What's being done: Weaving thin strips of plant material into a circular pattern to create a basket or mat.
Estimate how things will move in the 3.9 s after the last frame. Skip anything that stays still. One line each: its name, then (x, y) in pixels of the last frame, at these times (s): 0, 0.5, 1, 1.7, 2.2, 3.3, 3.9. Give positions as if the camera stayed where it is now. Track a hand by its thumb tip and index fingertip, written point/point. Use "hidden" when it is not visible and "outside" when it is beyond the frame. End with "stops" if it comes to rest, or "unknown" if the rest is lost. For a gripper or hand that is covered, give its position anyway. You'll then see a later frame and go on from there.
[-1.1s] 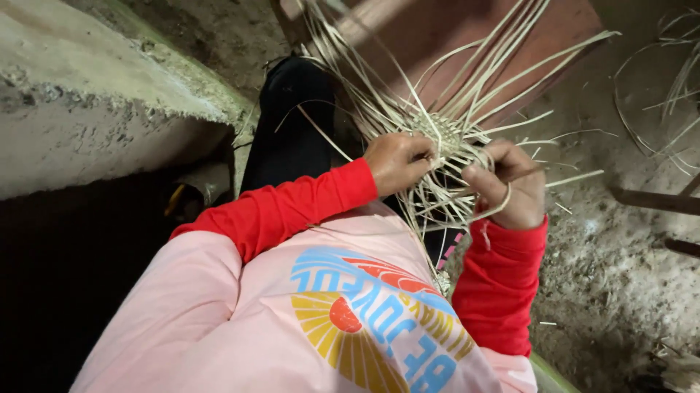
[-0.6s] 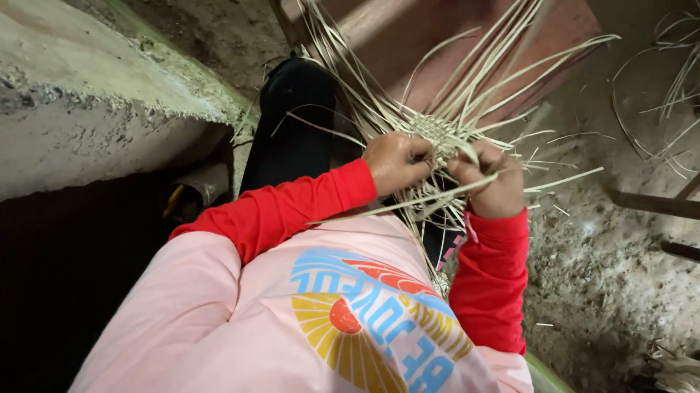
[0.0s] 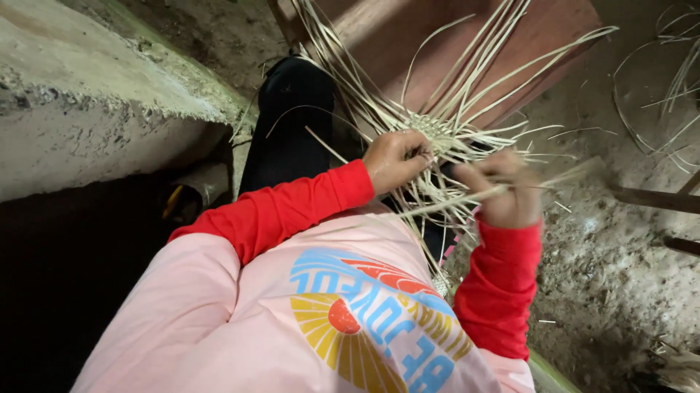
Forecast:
woven straw piece with long loose strips: (435, 136) (433, 135) (432, 132) (425, 129) (431, 126) (405, 128) (414, 122)
left hand: (427, 161)/(428, 160) (426, 162)/(427, 160) (436, 147)/(424, 143) (419, 146)/(407, 142) (421, 151)/(410, 151) (382, 135)/(379, 128) (406, 145)/(405, 144)
right hand: (459, 177)/(469, 181) (483, 197)/(481, 174) (408, 181)/(433, 192) (419, 178)/(435, 181) (445, 163)/(440, 144) (416, 146)/(422, 101) (414, 140)/(432, 134)

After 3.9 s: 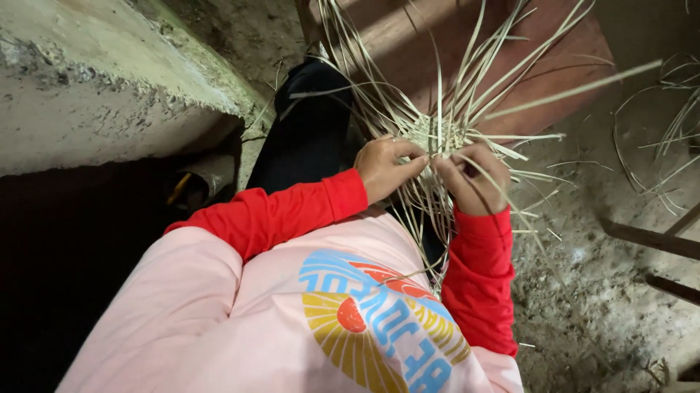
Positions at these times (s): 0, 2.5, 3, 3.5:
woven straw piece with long loose strips: (433, 140) (455, 160) (445, 153) (436, 155)
left hand: (423, 161)/(422, 160) (446, 147)/(448, 146) (434, 134)/(433, 133) outside
right hand: (431, 157)/(449, 153) (470, 160)/(457, 159) (450, 159)/(453, 155) (464, 163)/(465, 161)

